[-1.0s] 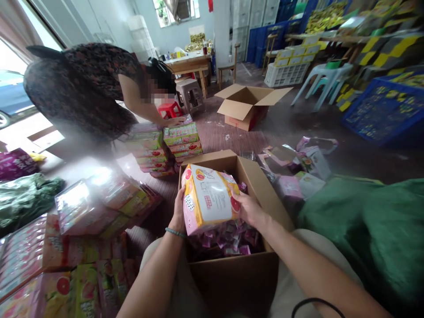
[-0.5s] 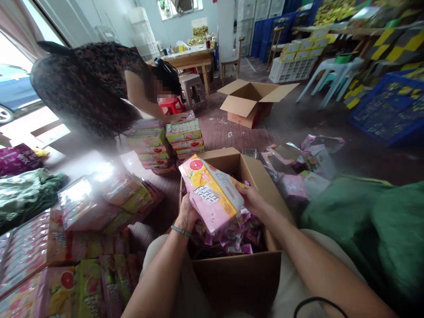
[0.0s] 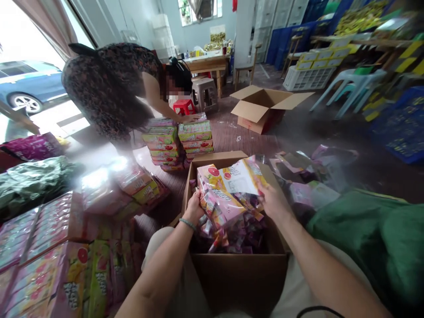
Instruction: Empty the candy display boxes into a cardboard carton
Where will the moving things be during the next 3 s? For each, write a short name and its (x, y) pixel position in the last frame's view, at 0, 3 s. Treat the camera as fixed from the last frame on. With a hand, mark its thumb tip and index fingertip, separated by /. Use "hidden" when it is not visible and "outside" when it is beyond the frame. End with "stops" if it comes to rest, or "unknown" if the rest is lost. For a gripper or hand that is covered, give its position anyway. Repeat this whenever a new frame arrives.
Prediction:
pink and orange grapefruit candy box: (230, 190) (326, 175)
left hand: (199, 187)/(204, 185) (194, 220)/(186, 212)
right hand: (259, 178)/(259, 182) (229, 232)/(233, 205)

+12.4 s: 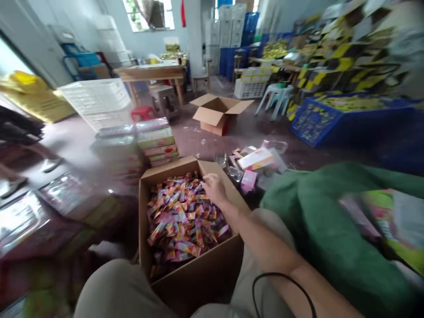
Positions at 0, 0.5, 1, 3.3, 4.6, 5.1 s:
green candy display box: hidden hidden outside (172, 206) (174, 183) (174, 184)
right hand: (202, 181)/(202, 180) (193, 188)/(194, 185) (195, 189)/(194, 187) (194, 178)/(196, 183) (186, 189)/(190, 165) (193, 178)/(198, 162)

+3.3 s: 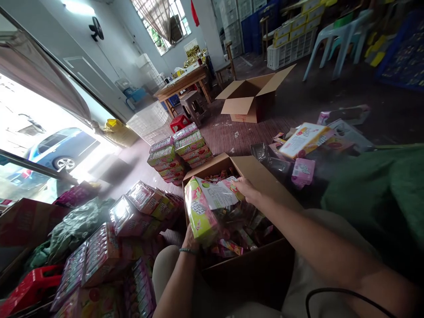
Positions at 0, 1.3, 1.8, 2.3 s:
green candy display box: (211, 205) (206, 184) (205, 185) (204, 177)
left hand: (198, 208)/(203, 204) (174, 191)/(183, 187) (163, 184)/(173, 181) (158, 184)/(164, 175)
right hand: (227, 177)/(230, 182) (217, 190)/(219, 164) (222, 178)/(227, 160) (223, 176)/(230, 152)

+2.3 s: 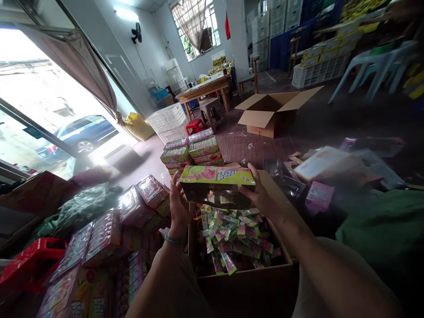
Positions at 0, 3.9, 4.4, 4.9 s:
purple passion fruit candy box: (134, 276) (125, 282) (119, 279) (211, 211)
left hand: (172, 182)/(179, 173) (158, 275)/(143, 277) (133, 269)/(129, 266) (207, 237)/(199, 214)

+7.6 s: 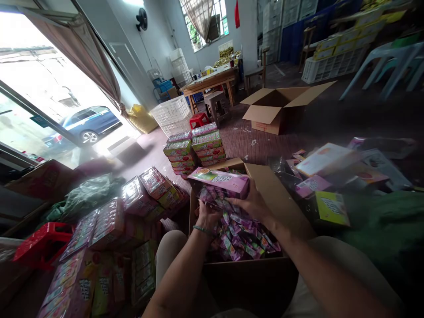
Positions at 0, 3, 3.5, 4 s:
pink and orange grapefruit candy box: (68, 284) (61, 286) (61, 274) (172, 218)

